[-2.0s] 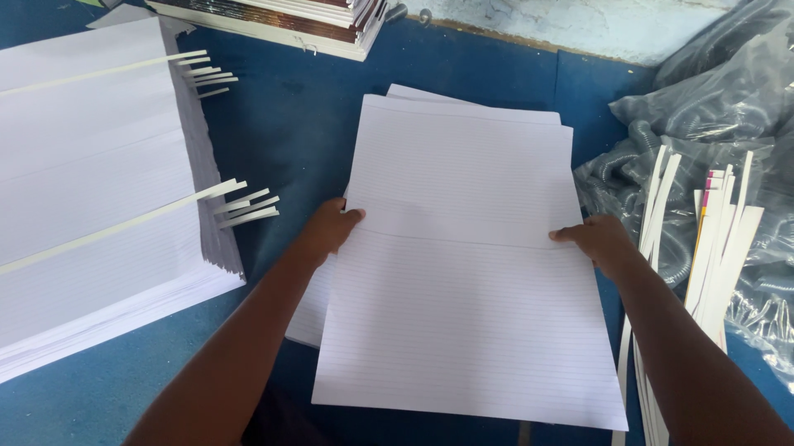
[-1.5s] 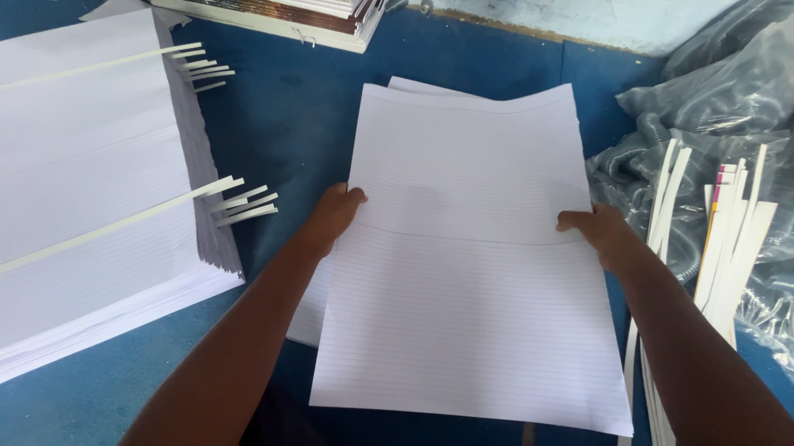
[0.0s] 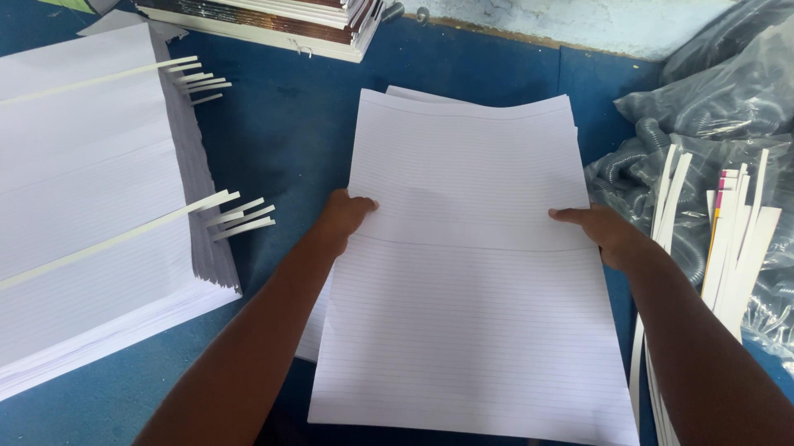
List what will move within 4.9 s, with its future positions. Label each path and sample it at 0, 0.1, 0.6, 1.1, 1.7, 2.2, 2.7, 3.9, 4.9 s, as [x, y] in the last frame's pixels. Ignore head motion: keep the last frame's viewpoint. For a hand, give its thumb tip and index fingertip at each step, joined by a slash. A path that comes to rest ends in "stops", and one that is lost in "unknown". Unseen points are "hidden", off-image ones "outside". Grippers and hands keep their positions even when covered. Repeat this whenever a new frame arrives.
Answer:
sheaf of white ruled paper: [471, 248] [472, 250] [471, 252] [477, 253] [529, 185] [522, 129] [514, 140] [490, 141] [490, 148]
left hand: [377, 203]/[352, 201] [376, 203]/[352, 201] [375, 203]/[354, 201] [383, 197]/[365, 189] [400, 109]/[378, 89] [383, 130]/[364, 93] [385, 132]/[348, 97] [355, 128]/[334, 110] [359, 130]/[323, 115]
right hand: [551, 216]/[562, 217] [552, 211]/[563, 218] [553, 214]/[564, 215] [558, 211]/[569, 209] [670, 124]/[683, 109] [687, 142]/[736, 108] [650, 163]/[685, 140] [634, 169]/[654, 154] [618, 176]/[662, 157]

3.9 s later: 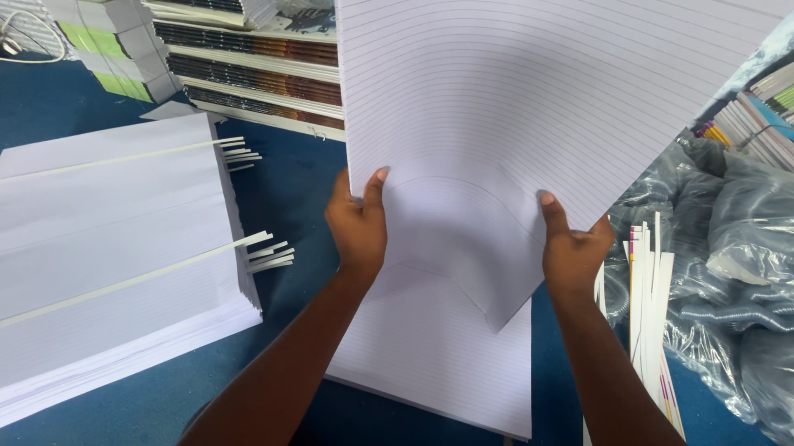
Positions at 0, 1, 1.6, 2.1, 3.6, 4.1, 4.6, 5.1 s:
sheaf of white ruled paper: [462, 181] [462, 186] [464, 189] [467, 242] [454, 287] [458, 289] [467, 274] [403, 233]
left hand: [381, 172]/[367, 163] [384, 173]/[360, 166] [385, 158]/[367, 151] [395, 190]/[373, 188] [385, 244]/[361, 246] [377, 251]/[356, 240] [380, 228]/[366, 223] [300, 186]/[276, 177]
right hand: [545, 196]/[560, 190] [538, 202]/[566, 192] [547, 185]/[562, 176] [543, 215]/[562, 220] [532, 266]/[542, 280] [538, 282]/[549, 279] [550, 258]/[556, 257] [499, 198]/[504, 199]

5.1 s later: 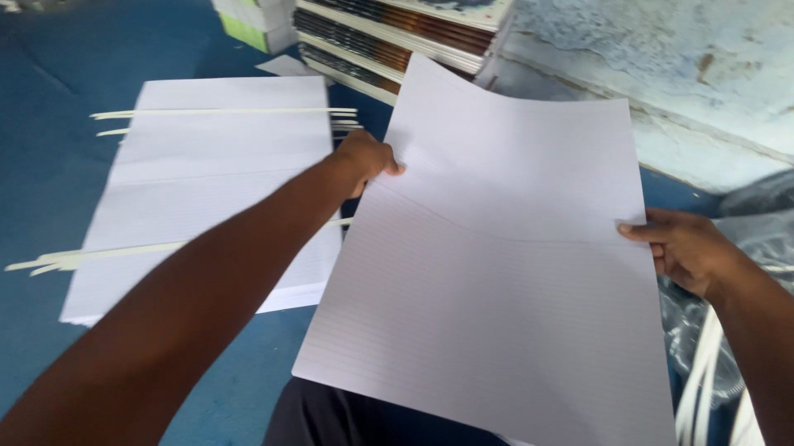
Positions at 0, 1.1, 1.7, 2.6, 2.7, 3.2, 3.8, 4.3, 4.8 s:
sheaf of white ruled paper: [499, 238] [239, 139] [228, 158] [224, 164] [221, 161] [222, 163] [216, 158] stops
left hand: [404, 166]/[377, 150] [73, 121]/[99, 91] [62, 151]/[114, 127] [70, 166]/[123, 139] [71, 167]/[123, 140] [127, 155]/[113, 139] [122, 143]/[87, 136] [95, 171]/[118, 145] [119, 148]/[101, 147]
right hand: [619, 225]/[618, 225] [309, 90]/[325, 85] [283, 112]/[300, 106] [287, 131]/[304, 127] [286, 133]/[303, 131] [285, 135]/[305, 131] [282, 133]/[300, 131] [280, 132]/[297, 133] [288, 140]/[303, 141]

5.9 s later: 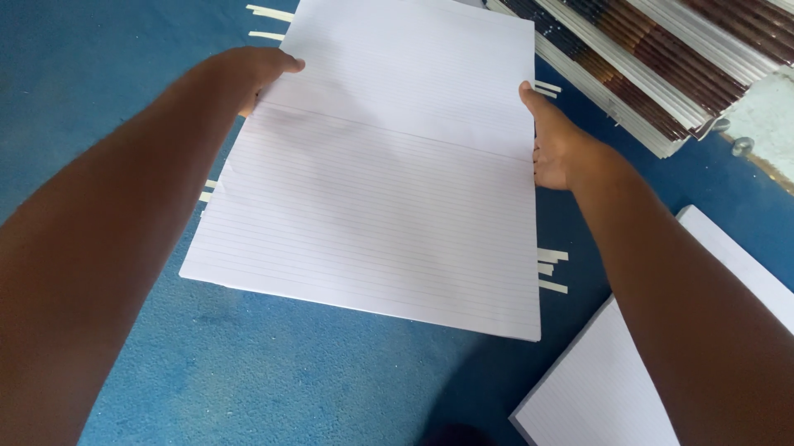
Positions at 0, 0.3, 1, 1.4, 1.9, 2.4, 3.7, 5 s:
sheaf of white ruled paper: [392, 131] [394, 130] [394, 130] [400, 136] [400, 153] [402, 164] [404, 143] [395, 131]
left hand: [301, 62]/[267, 76] [275, 43]/[231, 56] [223, 144]/[189, 166] [206, 185]/[194, 207] [229, 200]/[218, 223] [244, 227]/[204, 200] [374, 379]/[331, 359] [483, 393]/[470, 365]
right hand: [522, 81]/[525, 112] [551, 91]/[552, 129] [598, 213]/[603, 233] [542, 266]/[532, 296] [562, 274]/[526, 283] [547, 306]/[573, 283] [477, 361]/[489, 377] [541, 412]/[536, 394]

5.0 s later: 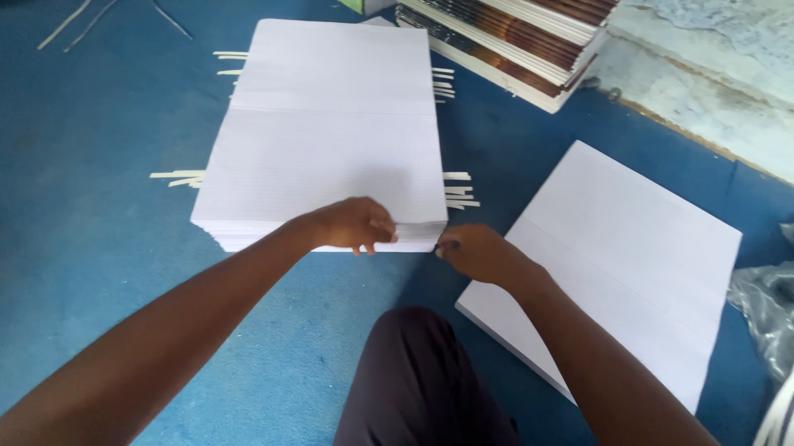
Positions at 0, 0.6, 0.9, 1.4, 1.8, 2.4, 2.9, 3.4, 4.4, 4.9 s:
left hand: [395, 236]/[392, 233] [525, 250]/[520, 254] [563, 296]/[556, 296] [598, 342]/[590, 329] [594, 366]/[596, 341] [569, 388]/[585, 354] [583, 389]/[594, 355] [626, 370]/[629, 357] [637, 284]/[651, 311] [636, 267]/[651, 293]
right hand: [442, 252]/[443, 249] [566, 295]/[562, 295] [602, 328]/[599, 328] [650, 379]/[657, 378] [656, 411]/[695, 423] [646, 423]/[675, 434] [671, 415]/[692, 421] [687, 417]/[672, 438] [624, 384]/[636, 394] [630, 400]/[646, 422]

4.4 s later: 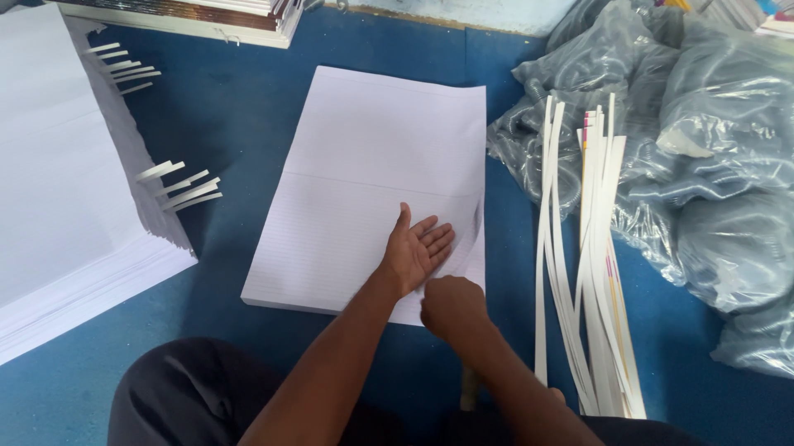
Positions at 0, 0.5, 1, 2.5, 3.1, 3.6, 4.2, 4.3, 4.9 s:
sheaf of white ruled paper: [382, 187] [384, 186] [421, 183] [435, 173] stops
left hand: [400, 205]/[435, 220] [395, 189]/[431, 203] [395, 173]/[429, 189] [434, 159]/[438, 170] [435, 164]/[439, 173] [442, 170]/[425, 175] [441, 171]/[426, 174] [441, 171]/[426, 174] [432, 184]/[420, 157]
right hand: [425, 306]/[438, 309] [435, 317]/[454, 329] [439, 329]/[454, 334] [448, 334]/[455, 334] stops

